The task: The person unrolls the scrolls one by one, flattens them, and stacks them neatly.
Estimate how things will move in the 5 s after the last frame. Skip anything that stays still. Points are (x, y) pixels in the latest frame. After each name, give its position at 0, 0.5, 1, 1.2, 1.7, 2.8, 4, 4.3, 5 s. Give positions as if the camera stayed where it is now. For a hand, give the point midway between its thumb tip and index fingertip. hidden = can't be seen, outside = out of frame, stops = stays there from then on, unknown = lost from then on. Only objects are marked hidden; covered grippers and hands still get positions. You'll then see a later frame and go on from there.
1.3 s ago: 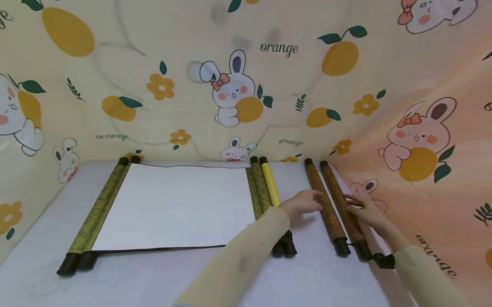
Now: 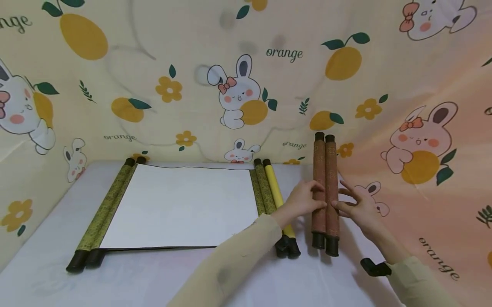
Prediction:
brown patterned scroll: (325, 193) (299, 177) (254, 179) (236, 187) (216, 196) (220, 199) (221, 197) stops
left hand: (330, 196) (300, 189) (254, 194) (239, 197) (223, 197) (218, 198) (210, 194) (211, 194) (196, 190)
right hand: (340, 190) (313, 179) (267, 184) (250, 191) (230, 198) (238, 197) (248, 193) (244, 191) (252, 191)

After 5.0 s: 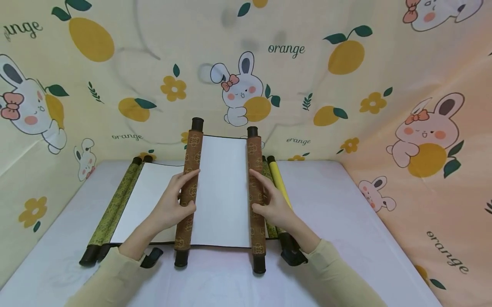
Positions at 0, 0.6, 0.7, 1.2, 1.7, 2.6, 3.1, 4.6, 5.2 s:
brown patterned scroll: (222, 192) (221, 192) (221, 191) (218, 191) (215, 192) (210, 194) (210, 193) (212, 200) (210, 200)
left hand: (201, 186) (200, 186) (197, 186) (184, 185) (181, 186) (165, 185) (160, 185) (136, 188) (132, 189)
right hand: (256, 187) (253, 186) (256, 185) (265, 185) (260, 184) (265, 184) (272, 183) (291, 182) (292, 180)

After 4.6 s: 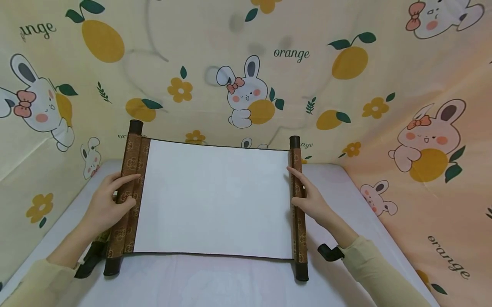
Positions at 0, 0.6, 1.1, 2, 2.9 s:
brown patterned scroll: (216, 200) (214, 200) (212, 201) (200, 198) (187, 201)
left hand: (141, 187) (137, 187) (129, 189) (118, 179) (116, 184)
right hand: (294, 184) (295, 181) (300, 181) (292, 175) (265, 178)

